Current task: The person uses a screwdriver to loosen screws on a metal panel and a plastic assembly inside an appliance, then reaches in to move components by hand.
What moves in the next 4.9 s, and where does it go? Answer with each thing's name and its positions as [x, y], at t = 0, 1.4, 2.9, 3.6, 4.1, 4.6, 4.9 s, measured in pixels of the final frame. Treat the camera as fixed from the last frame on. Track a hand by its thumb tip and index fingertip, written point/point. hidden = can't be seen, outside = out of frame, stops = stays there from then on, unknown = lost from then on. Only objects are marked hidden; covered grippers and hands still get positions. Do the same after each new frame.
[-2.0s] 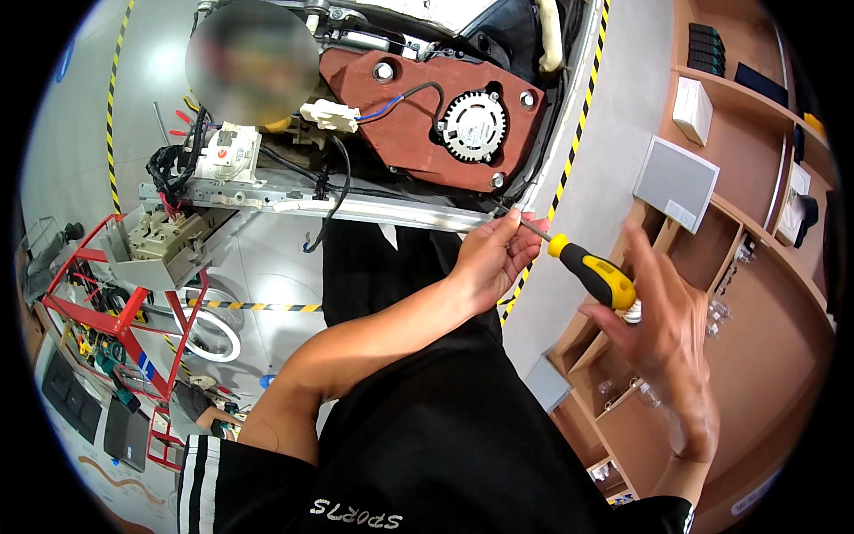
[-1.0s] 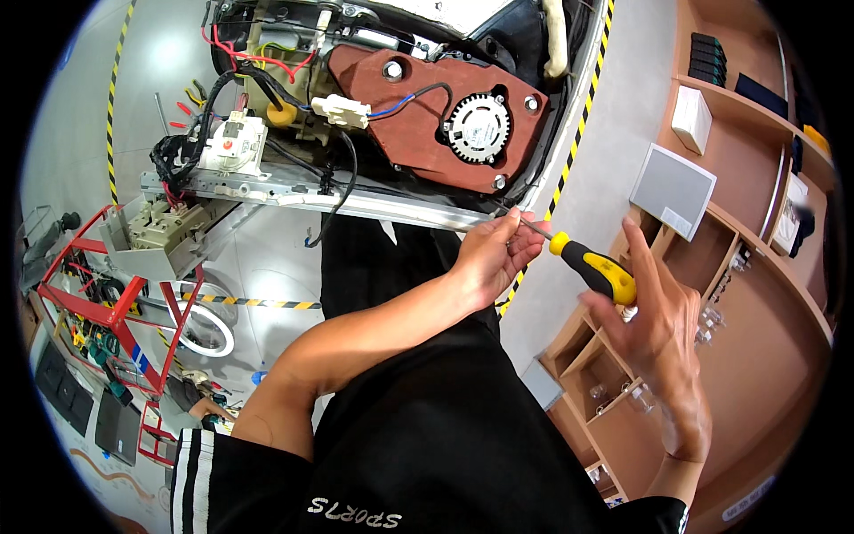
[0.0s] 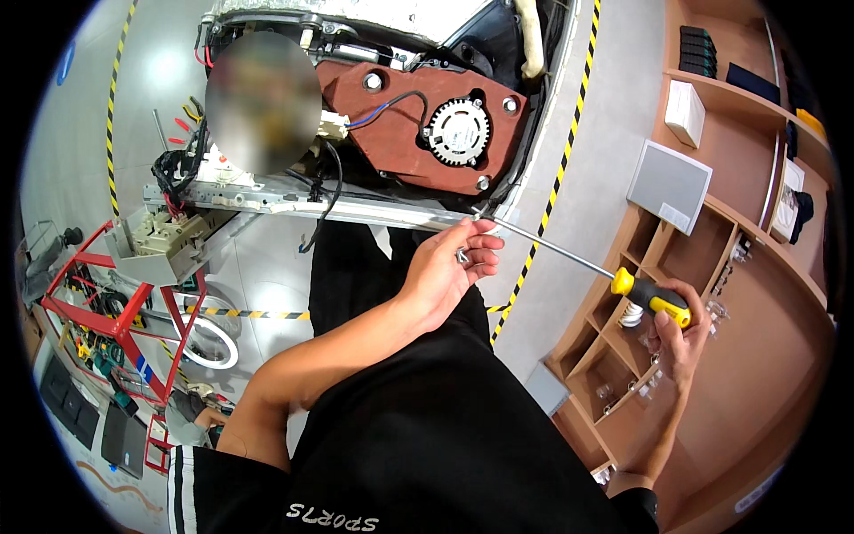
long yellow and black screwdriver: [600, 271] [554, 295] [620, 246] [596, 261] [555, 291] [537, 303] [530, 312]
handful of silver screws: [463, 256] hidden [532, 254] hidden hidden hidden hidden
small silver screw: hidden hidden hidden [530, 298] [446, 214] [453, 224] [464, 225]
left hand: [467, 223]/[493, 228] [512, 257]/[551, 257] [518, 196]/[575, 223] [526, 297]/[527, 298] [436, 207]/[445, 205] [443, 220]/[452, 220] [452, 218]/[462, 218]
right hand: [659, 314]/[660, 289] [570, 330]/[585, 304] [545, 277]/[548, 266] [549, 315]/[550, 295] [571, 326]/[556, 318] [551, 340]/[545, 326] [550, 349]/[551, 331]

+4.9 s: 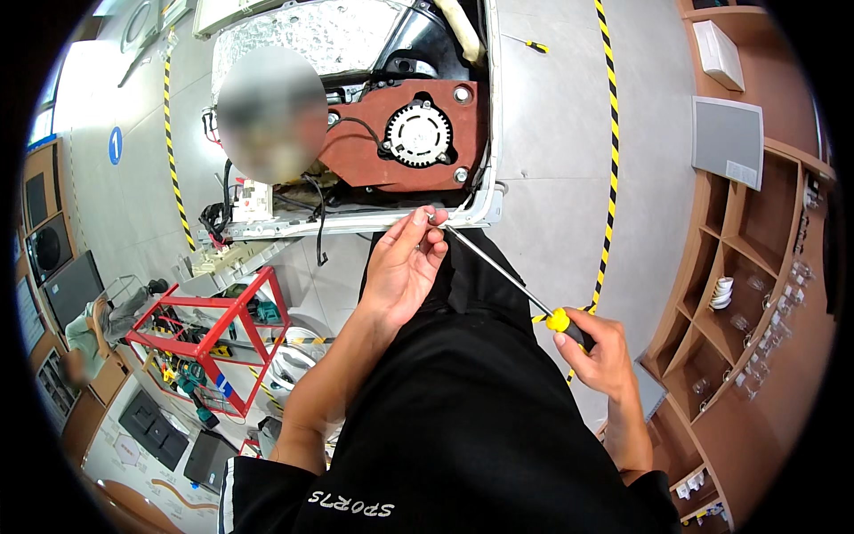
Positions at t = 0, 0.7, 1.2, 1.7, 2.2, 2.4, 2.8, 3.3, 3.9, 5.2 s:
long yellow and black screwdriver: [531, 298] [500, 295] [470, 278] [504, 222] [520, 194] [516, 193] [532, 215] [530, 209] [538, 201] [569, 150]
small silver screw: [431, 218] [402, 211] [394, 189] [470, 127] [489, 93] [483, 97] [517, 124] [517, 121] [526, 114] [551, 65]
left hand: [416, 213]/[429, 211] [394, 210]/[410, 207] [385, 191]/[407, 192] [202, 142]/[226, 133] [250, 74]/[266, 80] [274, 44]/[276, 51] outside outside outside [254, 29]/[219, 41]
right hand: [558, 338]/[561, 317] [524, 336]/[527, 318] [475, 320]/[488, 303] [498, 268]/[503, 256] [512, 240]/[515, 231] [512, 240]/[513, 232] [521, 257]/[523, 251] [519, 251]/[520, 245] [528, 243]/[529, 235] [562, 187]/[556, 181]

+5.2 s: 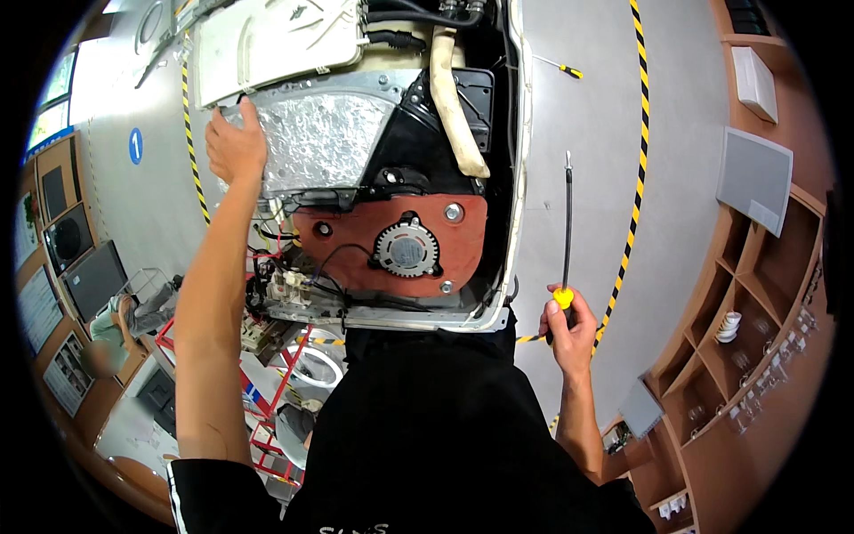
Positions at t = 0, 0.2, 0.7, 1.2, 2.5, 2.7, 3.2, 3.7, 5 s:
long yellow and black screwdriver: [567, 260] [567, 260] [558, 293] [553, 313] [522, 326] [504, 331] [475, 336] [489, 313] [481, 301]
small silver screw: [568, 158] [563, 153] [546, 177] [499, 202] [453, 223] [429, 220] [383, 244] hidden hidden
washer tub assembly with foil duct and red cover: [360, 195] [363, 192] [357, 191] [364, 187] [364, 180] [363, 176] [317, 199] stops
left hand: [248, 100]/[215, 108] [250, 95]/[216, 104] [242, 97]/[210, 106] [250, 90]/[214, 100] [251, 96]/[216, 105] [255, 93]/[219, 101] [365, 241]/[384, 230] [275, 41]/[276, 31] [278, 22]/[278, 14]
right hand: [550, 302]/[548, 290] [556, 306]/[553, 288] [552, 343]/[568, 307] [567, 365]/[577, 335] [542, 384]/[549, 360] [524, 390]/[531, 366] [505, 394]/[507, 369] [509, 365]/[516, 342] [505, 353]/[510, 328]

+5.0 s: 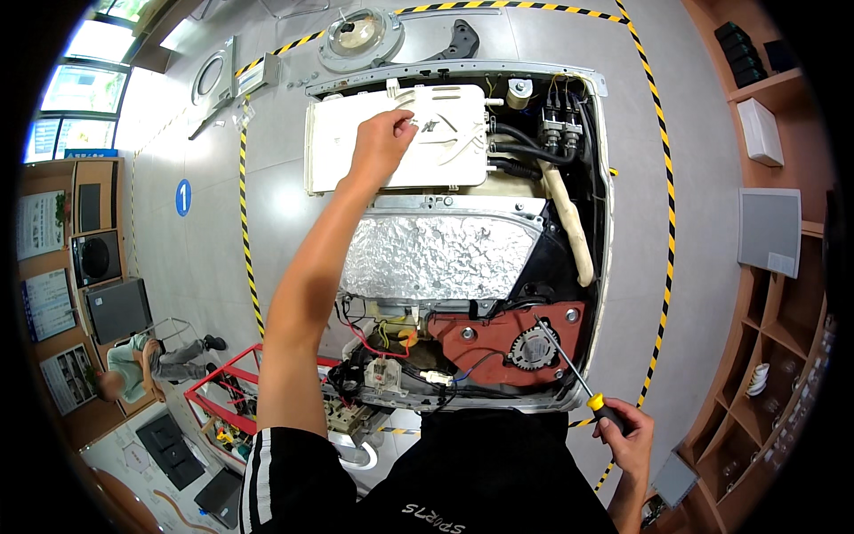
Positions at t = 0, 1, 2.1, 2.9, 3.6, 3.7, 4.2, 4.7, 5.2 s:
long yellow and black screwdriver: [583, 384] [582, 379] [581, 378] [577, 378] [572, 414] [572, 417] [577, 435] [577, 431] [578, 420]
small silver screw: hidden hidden hidden [474, 249] [490, 336] [490, 342] [497, 370] [509, 374] [518, 369]
left hand: [414, 129]/[411, 120] [432, 123]/[432, 117] [428, 129]/[424, 124] [460, 247]/[464, 223] [479, 345]/[475, 329] [480, 351]/[475, 335] [487, 380]/[491, 359] [499, 382]/[522, 370] [492, 380]/[535, 354]
right hand: [603, 420]/[605, 402] [602, 417]/[603, 399] [600, 416]/[601, 398] [595, 428]/[601, 405] [584, 461]/[597, 443] [583, 462]/[596, 444] [589, 466]/[599, 462] [589, 467]/[600, 446] [586, 455]/[600, 437]

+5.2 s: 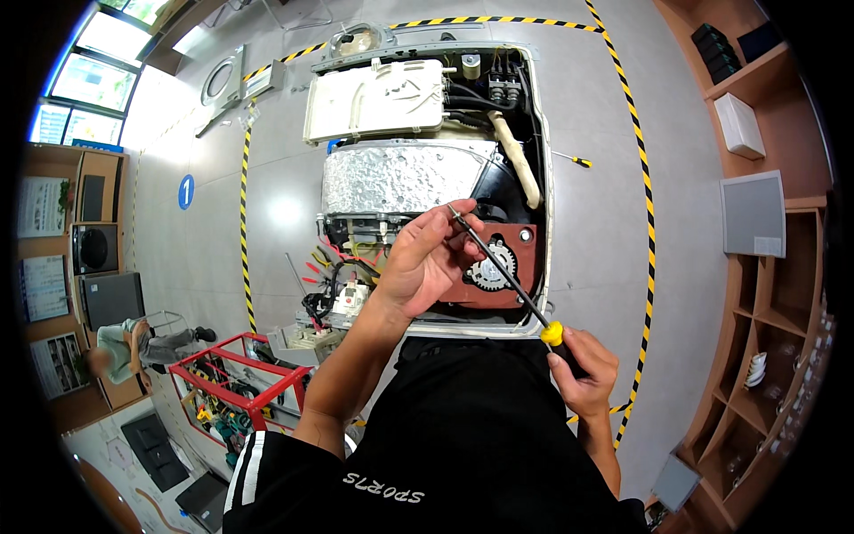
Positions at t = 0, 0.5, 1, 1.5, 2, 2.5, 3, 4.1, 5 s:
long yellow and black screwdriver: [535, 312] [562, 303] [613, 286] [595, 276] [580, 246] [568, 232] [562, 226] [549, 208] [551, 197]
small silver screw: [451, 210] [498, 201] [564, 199] [534, 213] [532, 201] hidden hidden hidden hidden
washer tub assembly with foil duct and red cover: [430, 203] [430, 203] [454, 218] [443, 216] stops
left hand: [427, 215]/[466, 201] [344, 172]/[320, 171] [358, 152]/[320, 162] [346, 149]/[311, 159] stops
right hand: [553, 359]/[562, 330] [575, 354]/[586, 327] [625, 333]/[633, 309] [626, 314]/[621, 285] [603, 283]/[596, 256] [585, 262]/[584, 244] [583, 254]/[580, 239] [573, 227]/[561, 208] [564, 214]/[588, 205]

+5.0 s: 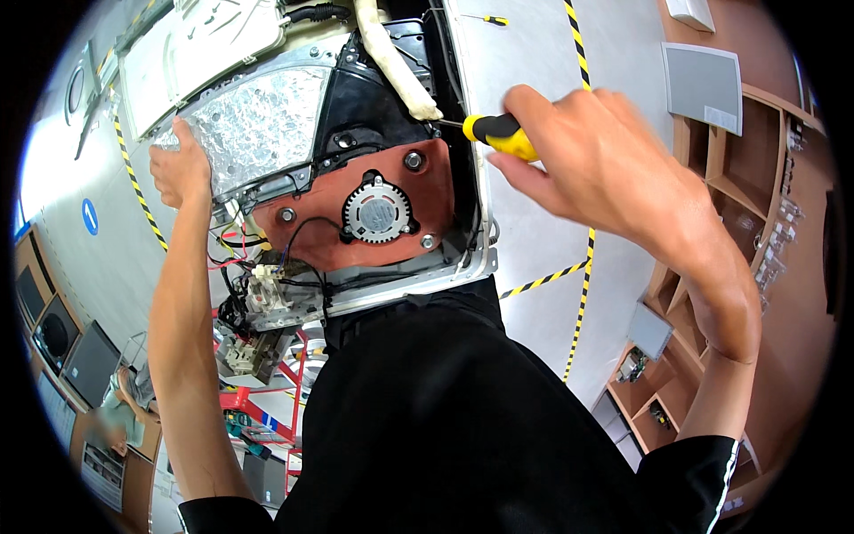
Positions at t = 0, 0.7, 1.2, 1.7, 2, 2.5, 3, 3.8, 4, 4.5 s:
washer tub assembly with foil duct and red cover: [318, 166] [292, 156] [289, 148] [307, 156] [314, 158] [321, 160] [328, 158] stops
right hand: [501, 158]/[542, 135] [481, 138]/[480, 119] [493, 167]/[487, 149] [527, 163]/[536, 152] [505, 159]/[517, 137] [506, 176]/[540, 150] [486, 179]/[528, 157] [508, 175]/[493, 151] [529, 166]/[520, 137] [516, 161]/[522, 131]

